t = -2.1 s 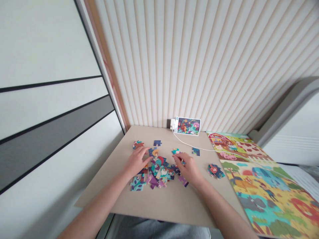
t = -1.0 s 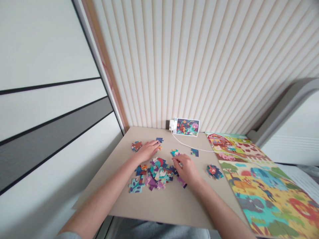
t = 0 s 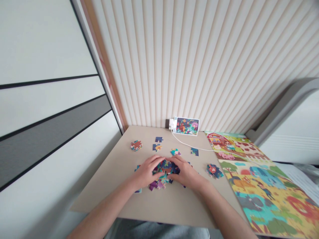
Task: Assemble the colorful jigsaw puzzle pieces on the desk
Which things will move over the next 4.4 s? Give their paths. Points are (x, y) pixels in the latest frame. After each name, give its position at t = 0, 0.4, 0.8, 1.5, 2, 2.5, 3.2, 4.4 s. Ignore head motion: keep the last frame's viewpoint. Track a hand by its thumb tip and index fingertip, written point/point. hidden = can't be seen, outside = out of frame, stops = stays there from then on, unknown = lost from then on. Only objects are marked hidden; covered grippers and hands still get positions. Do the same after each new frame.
dark blue puzzle piece: hidden hidden hidden hidden (163, 168) (161, 172) (135, 142) (136, 145)
left hand: (163, 172)/(166, 158) (160, 166)/(162, 155) (162, 168)/(164, 157) (164, 172)/(166, 160) (164, 175)/(166, 161) (163, 183)/(164, 168) (137, 145)/(133, 141) (156, 164)/(160, 155)
right hand: (169, 176)/(166, 160) (172, 168)/(171, 151) (169, 169)/(170, 151) (166, 172)/(168, 155) (164, 170)/(165, 157) (162, 179)/(160, 162) (170, 167)/(168, 163) (169, 166)/(170, 155)

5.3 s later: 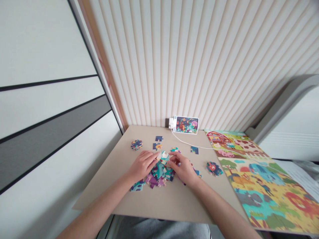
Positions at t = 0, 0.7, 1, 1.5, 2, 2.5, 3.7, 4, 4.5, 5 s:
white and mint puzzle piece: (164, 157) (164, 158) (170, 153) (177, 148) (171, 142) stops
left hand: (156, 161)/(162, 154) (156, 162)/(162, 154) (155, 159)/(159, 152) (152, 158)/(155, 156) (152, 159)/(155, 159) (152, 159)/(155, 159) (159, 182)/(160, 167) (158, 180)/(163, 162) (154, 169)/(158, 154) (157, 167)/(159, 153)
right hand: (169, 162)/(168, 156) (168, 163)/(168, 160) (172, 158)/(172, 155) (179, 151)/(179, 149) (171, 143)/(172, 142) (175, 143)/(175, 144) (163, 179)/(161, 166) (165, 174)/(162, 166) (169, 176)/(165, 162) (169, 162)/(170, 162)

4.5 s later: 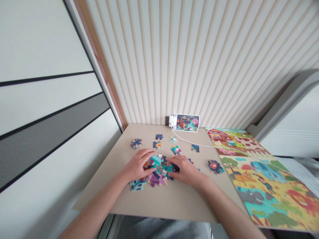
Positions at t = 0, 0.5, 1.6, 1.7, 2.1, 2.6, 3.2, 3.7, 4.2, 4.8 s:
turquoise patterned puzzle piece: hidden hidden (161, 163) (159, 163) (129, 144) (126, 149) (126, 152) stops
green and blue puzzle piece: hidden hidden hidden hidden hidden (176, 166) (177, 155) (190, 151) stops
left hand: (155, 168)/(158, 153) (157, 166)/(159, 151) (162, 172)/(164, 153) (161, 170)/(163, 152) (133, 147)/(128, 138) (129, 152)/(124, 145) (131, 151)/(128, 145) (148, 162)/(153, 157) (149, 165)/(153, 162) (150, 170)/(155, 164)
right hand: (170, 175)/(165, 161) (170, 161)/(171, 161) (163, 161)/(165, 163) (163, 163)/(165, 163) (171, 182)/(168, 168) (173, 173)/(168, 160) (177, 163)/(172, 152) (192, 155)/(193, 152) (190, 155)/(189, 147) (171, 178)/(168, 166)

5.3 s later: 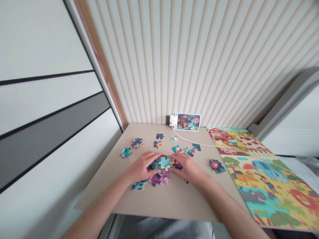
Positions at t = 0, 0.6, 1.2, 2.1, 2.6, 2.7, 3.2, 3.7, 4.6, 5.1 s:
orange multicolored puzzle piece: hidden (171, 159) (168, 160) (166, 161) (166, 162) (166, 162) (165, 161) (162, 160) (157, 155) (140, 141)
left hand: (159, 171)/(162, 155) (159, 168)/(161, 156) (160, 168)/(162, 155) (160, 169)/(162, 154) (160, 169)/(162, 155) (159, 169)/(162, 155) (159, 168)/(161, 156) (156, 163)/(156, 164) (153, 157)/(151, 163) (138, 145)/(138, 148)
right hand: (171, 170)/(168, 158) (171, 166)/(169, 154) (170, 167)/(168, 155) (167, 168)/(165, 156) (166, 168)/(165, 157) (166, 168)/(165, 157) (169, 164)/(165, 155) (169, 163)/(166, 156) (173, 158)/(170, 154) (173, 159)/(169, 157)

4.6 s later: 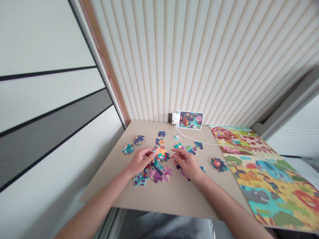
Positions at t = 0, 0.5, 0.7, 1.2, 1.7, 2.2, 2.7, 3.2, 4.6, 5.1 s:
orange multicolored puzzle piece: (159, 152) (142, 138) (129, 136) (131, 146) stops
purple puzzle piece: (157, 175) (157, 175) (157, 175) (157, 175) (157, 175) (155, 172) (152, 163) (145, 146) (152, 149) (152, 149)
left hand: (155, 154)/(153, 160) (140, 142)/(140, 145) (127, 139)/(127, 142) (127, 146)/(125, 151) (150, 162)/(151, 160) (156, 179)/(159, 167) (153, 164)/(153, 163) (145, 147)/(145, 142) (154, 170)/(156, 157) (156, 171)/(159, 159)
right hand: (175, 156)/(171, 152) (175, 156)/(171, 155) (175, 158)/(170, 156) (174, 160)/(169, 158) (167, 183)/(163, 166) (169, 179)/(167, 165) (172, 167)/(169, 170) (171, 174)/(168, 171) (172, 166)/(170, 167) (171, 165)/(170, 166)

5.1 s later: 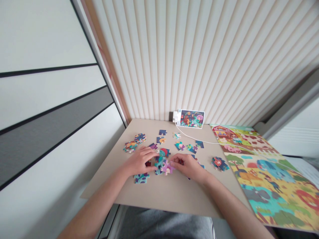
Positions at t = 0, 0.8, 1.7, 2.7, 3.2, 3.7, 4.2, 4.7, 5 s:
pink puzzle piece: (167, 167) (161, 165) (131, 147) stops
teal leaf-pattern puzzle piece: (159, 164) hidden (161, 171) (166, 171) stops
navy, red and orange puzzle piece: (147, 161) (147, 161) (147, 161) (147, 161) (146, 161) (144, 162) (142, 173) (145, 173) (139, 157)
left hand: (157, 169)/(160, 157) (160, 175)/(164, 157) (134, 151)/(132, 142) (145, 165)/(147, 157) (145, 167)/(146, 159) (141, 156)/(143, 156) (142, 168)/(144, 166) (143, 180)/(147, 166) (140, 164)/(141, 151)
right hand: (171, 164)/(171, 164) (166, 163)/(165, 164) (166, 178)/(162, 169) (167, 181)/(166, 167) (168, 179)/(168, 165) stops

